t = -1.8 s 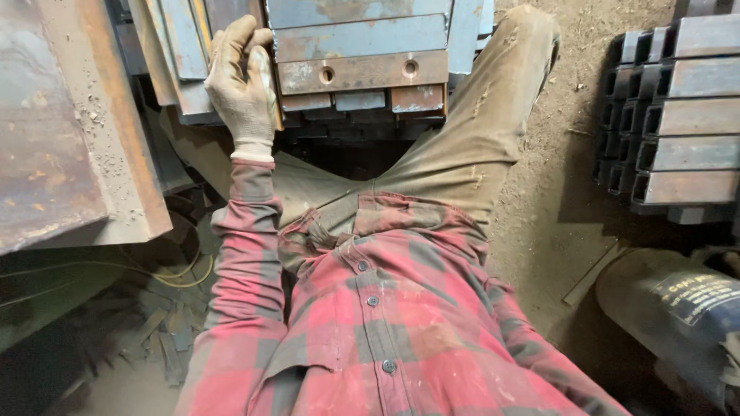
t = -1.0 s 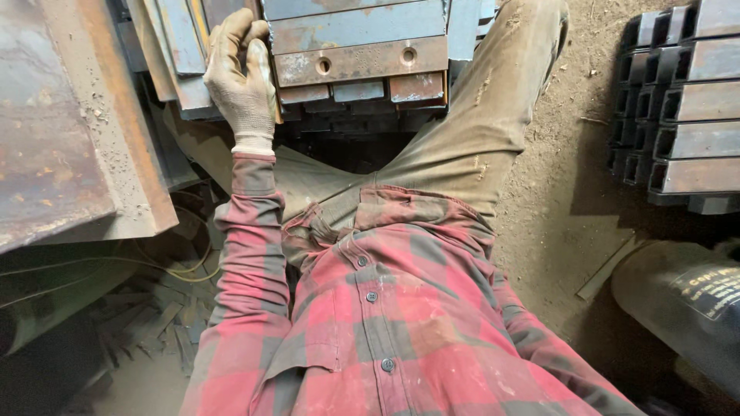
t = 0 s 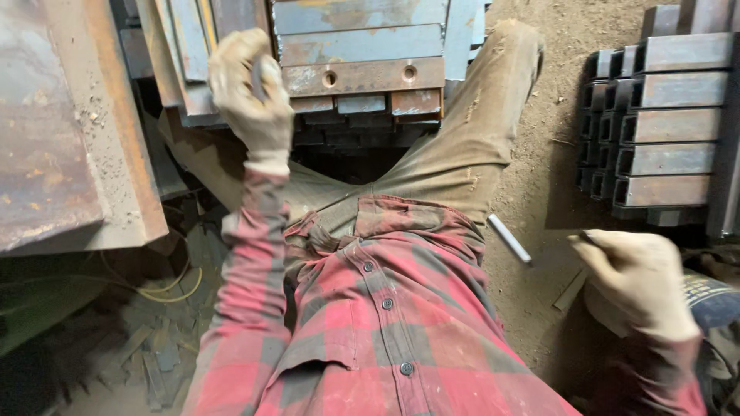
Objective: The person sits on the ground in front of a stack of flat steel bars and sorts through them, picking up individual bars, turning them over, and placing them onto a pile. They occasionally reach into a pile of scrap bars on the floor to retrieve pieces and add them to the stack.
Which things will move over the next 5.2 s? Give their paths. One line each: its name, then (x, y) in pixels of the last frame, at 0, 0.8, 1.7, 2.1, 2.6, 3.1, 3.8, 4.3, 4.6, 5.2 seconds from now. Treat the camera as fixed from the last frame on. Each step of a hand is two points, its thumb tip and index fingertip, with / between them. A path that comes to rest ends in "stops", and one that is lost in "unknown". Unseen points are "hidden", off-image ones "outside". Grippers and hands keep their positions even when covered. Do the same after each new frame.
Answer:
steel try square: (534, 257) (436, 84) (432, 60) (431, 59) (434, 63) (430, 65) stops
left hand: (267, 52)/(265, 31) (402, 166)/(415, 122) (400, 125)/(402, 88) (376, 126)/(376, 83) (375, 123)/(375, 88) (366, 122)/(330, 67) (309, 99)/(274, 75) (338, 109)/(307, 75) (368, 122)/(354, 90) (362, 120)/(350, 90)
right hand: (576, 245)/(582, 235) (461, 116)/(448, 109) (446, 100)/(454, 73) (445, 99)/(450, 75) (448, 95)/(452, 69) (443, 96)/(447, 72) (443, 97)/(448, 68) (439, 95)/(446, 74) (444, 95)/(445, 82) (440, 95)/(443, 75)

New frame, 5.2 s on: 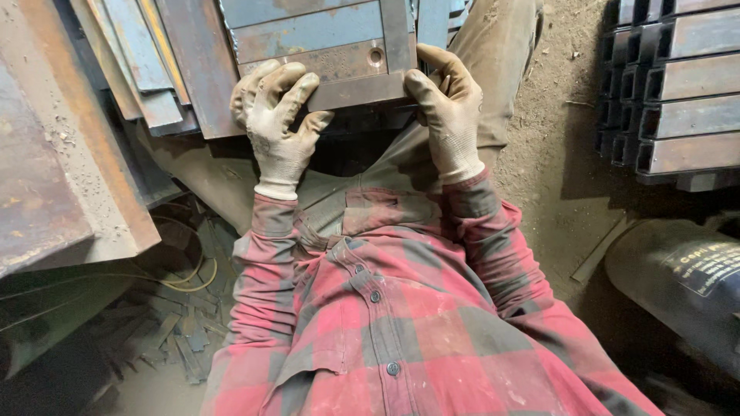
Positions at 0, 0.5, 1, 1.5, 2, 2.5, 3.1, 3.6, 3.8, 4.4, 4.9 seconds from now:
long blue flat steel bar: (434, 21) (434, 21) (434, 21) (434, 21) (434, 21) (434, 21) (437, 21) (466, 58) (491, 63) (467, 81) (467, 83)
left hand: (333, 110)/(314, 79) (334, 109)/(320, 81) (334, 116)/(316, 93) (332, 111)/(318, 81) (340, 113)/(319, 83) (348, 114)/(342, 75) (350, 111)/(354, 71) stops
right hand: (413, 74)/(417, 49) (418, 80)/(421, 52) (414, 86)/(416, 60) (411, 83)/(421, 53) (416, 78)/(419, 51) (417, 73)/(417, 56) (422, 28)/(430, 57) (458, 83)/(430, 69) (460, 102)/(441, 80) (421, 133)/(402, 110) (426, 135)/(403, 115)

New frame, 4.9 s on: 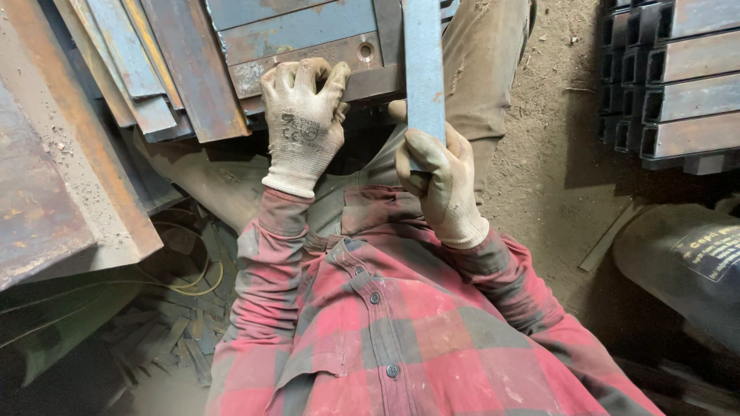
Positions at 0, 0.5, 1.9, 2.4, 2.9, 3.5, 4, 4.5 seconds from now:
long blue flat steel bar: (424, 69) (424, 70) (440, 42) (440, 41) (441, 49) (443, 53) (447, 71) (442, 73)
left hand: (343, 106)/(346, 67) (342, 107)/(346, 65) (342, 107)/(339, 59) (308, 114)/(271, 80) (318, 105)/(320, 70) (319, 104)/(354, 77) (320, 110)/(354, 77) (314, 117)/(355, 76)
right hand: (417, 129)/(394, 109) (419, 134)/(395, 113) (440, 84)/(416, 68) (439, 84)/(424, 65) (457, 99)/(425, 62) (447, 81)/(436, 59) (442, 110)/(432, 111) (443, 125)/(432, 125)

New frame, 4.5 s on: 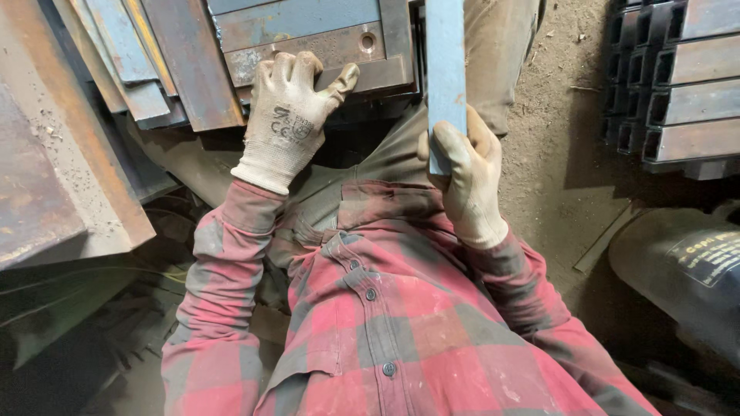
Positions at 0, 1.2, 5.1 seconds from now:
steel try square: (397, 32) (396, 32) (377, 13)
long blue flat steel bar: (445, 67) (453, 30) outside
left hand: (312, 109)/(355, 67) (308, 109)/(357, 67) (334, 69)/(327, 52)
right hand: (444, 121)/(433, 122) (457, 56)/(444, 63) unknown

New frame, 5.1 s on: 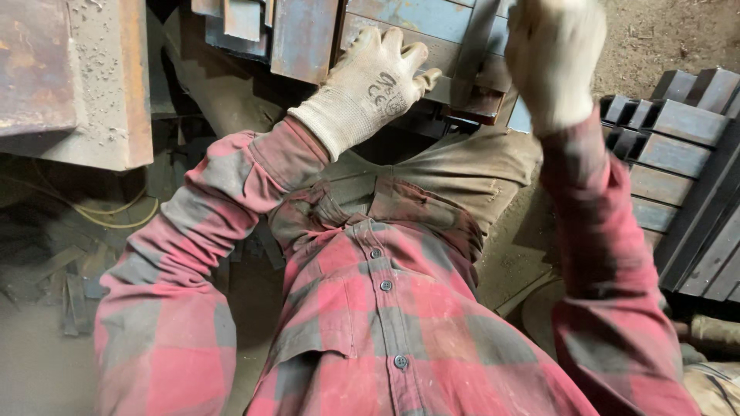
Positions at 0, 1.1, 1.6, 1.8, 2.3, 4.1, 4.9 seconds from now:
steel try square: (472, 52) (389, 47) (386, 37) (378, 37) (381, 31) (400, 26) (396, 24)
left hand: (426, 83)/(422, 65) (423, 140)/(415, 141) (400, 113)/(385, 91) (392, 97)/(370, 60) (382, 87)/(373, 57) outside outside

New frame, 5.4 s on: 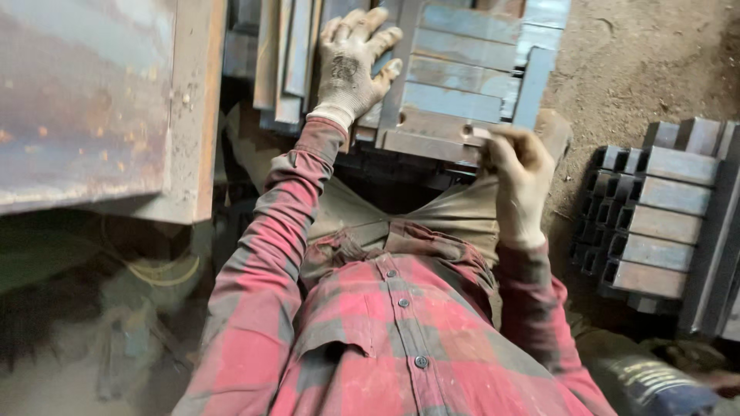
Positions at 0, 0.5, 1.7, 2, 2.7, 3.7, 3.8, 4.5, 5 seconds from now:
steel try square: (398, 81) (374, 79) (449, 238) (454, 237) (449, 200) stops
bunch of short blue-grey flat steel bars: (457, 49) (457, 49) (457, 49) (457, 49) (442, 76) (445, 71) (443, 65) (445, 51) (452, 28)
small white chalk piece: (478, 133) (471, 220) (499, 212) (506, 210) hidden hidden hidden hidden hidden
left hand: (399, 60)/(400, 28) outside (497, 275)/(486, 253) (491, 266)/(502, 229) (381, 107)/(348, 88) (389, 79)/(365, 30) (392, 85)/(364, 26) (402, 71)/(370, 16) (409, 38)/outside
right hand: (494, 142)/(487, 134) (482, 222)/(472, 217) (494, 219)/(484, 212) (529, 201)/(509, 203) (503, 117)/(496, 115) (509, 82)/(518, 69) (508, 78)/(529, 60) (501, 74)/(512, 49) (505, 47)/(525, 20)

